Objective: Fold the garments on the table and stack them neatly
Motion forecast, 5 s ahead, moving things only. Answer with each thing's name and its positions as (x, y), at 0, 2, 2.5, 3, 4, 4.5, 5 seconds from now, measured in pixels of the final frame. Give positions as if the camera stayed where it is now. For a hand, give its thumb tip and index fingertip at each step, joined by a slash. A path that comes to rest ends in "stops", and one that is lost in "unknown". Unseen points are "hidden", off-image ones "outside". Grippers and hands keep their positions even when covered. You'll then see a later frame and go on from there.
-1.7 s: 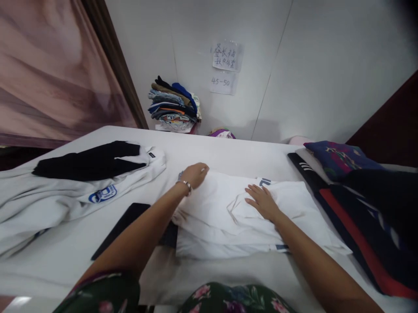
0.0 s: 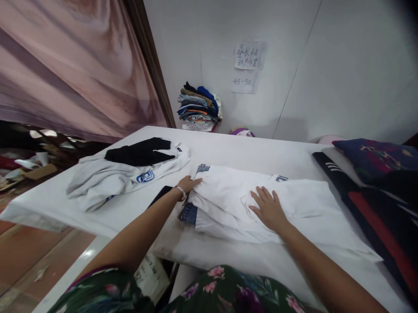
white jacket with denim trim: (261, 209) (289, 206) (292, 206) (298, 204) (293, 208) (260, 198) (259, 200)
left hand: (202, 179)/(195, 178) (335, 189)/(326, 176) (345, 210)/(330, 195) unknown

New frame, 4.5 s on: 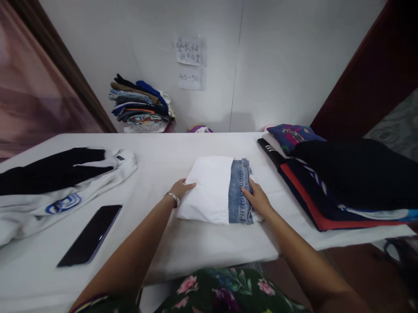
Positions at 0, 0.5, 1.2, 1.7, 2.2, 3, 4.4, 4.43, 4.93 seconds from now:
left hand: (197, 183)/(190, 178) (215, 209)/(211, 192) (220, 222)/(226, 211) (193, 195)/(191, 198) (182, 203)/(183, 205) (175, 217)/(178, 217) (174, 201)/(177, 201) (175, 192)/(178, 194) (200, 158)/(198, 162)
right hand: (244, 189)/(246, 178) (216, 178)/(218, 161) (216, 170)/(219, 166) stops

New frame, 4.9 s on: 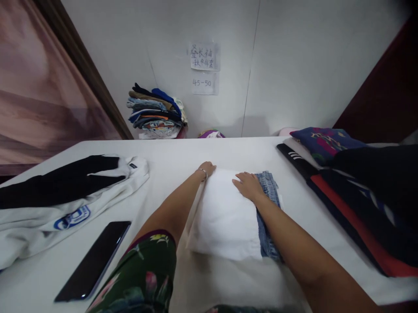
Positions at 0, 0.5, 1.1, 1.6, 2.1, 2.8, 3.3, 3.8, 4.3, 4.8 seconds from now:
white jacket with denim trim: (234, 213) (234, 213) (234, 213) (234, 213) (241, 216) (235, 214) (235, 211) (240, 210) (242, 210) (243, 206)
left hand: (215, 166)/(213, 170) (224, 170)/(219, 166) (239, 199)/(235, 185) stops
right hand: (234, 180)/(235, 177) (235, 179)/(235, 178) (253, 186)/(254, 177) (299, 221)/(297, 206) (291, 242)/(290, 248) (275, 229)/(289, 203) (289, 219)/(286, 203) (300, 240)/(289, 238) (282, 226)/(273, 219) (282, 215)/(281, 200)

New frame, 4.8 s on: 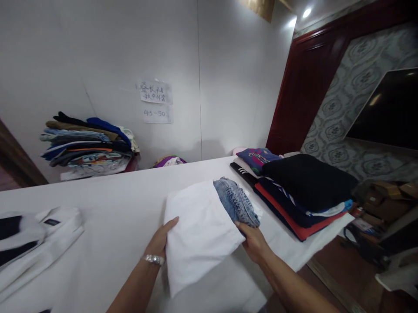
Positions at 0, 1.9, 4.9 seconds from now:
white jacket with denim trim: (206, 228) (263, 152) (254, 160)
white hoodie with black sleeves: (14, 239) hidden (159, 226)
left hand: (180, 219)/(184, 217) (223, 211)/(221, 210) (214, 221)/(217, 213)
right hand: (235, 224)/(234, 212) (258, 163)/(260, 163) (232, 224)/(228, 217)

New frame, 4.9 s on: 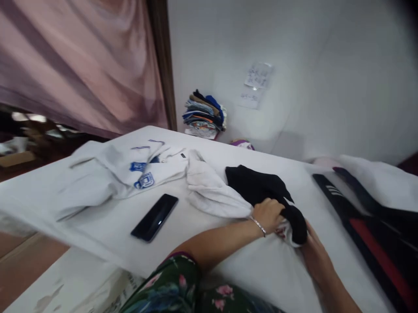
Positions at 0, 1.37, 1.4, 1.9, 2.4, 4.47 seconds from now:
white hoodie with black sleeves: (245, 191) (258, 213) (259, 214) (255, 216) (252, 222) (263, 228)
left hand: (285, 218)/(290, 214) (252, 192)/(247, 185) (250, 190)/(247, 184) (231, 175)/(227, 171) (234, 198)/(231, 199) (236, 190)/(233, 183)
right hand: (305, 236)/(301, 226) (322, 238)/(322, 234) (323, 239)/(323, 235) (295, 260)/(292, 263) (309, 244)/(308, 225) (357, 244)/(333, 232)

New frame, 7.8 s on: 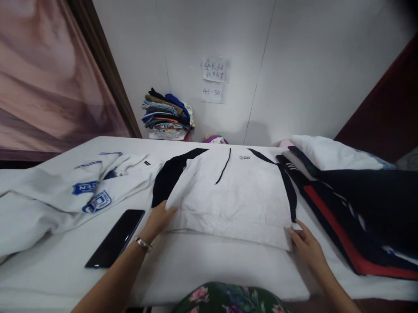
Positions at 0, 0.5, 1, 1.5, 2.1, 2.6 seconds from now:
white hoodie with black sleeves: (225, 193) (224, 209) (225, 210) (217, 207) (208, 203) (216, 207)
left hand: (176, 206)/(173, 203) (157, 222)/(157, 222) (161, 222)/(156, 223) (232, 226)/(230, 210) (249, 226)/(251, 216) (312, 258)/(309, 248)
right hand: (289, 230)/(291, 216) (308, 246)/(304, 223) (294, 225)/(296, 214) unknown

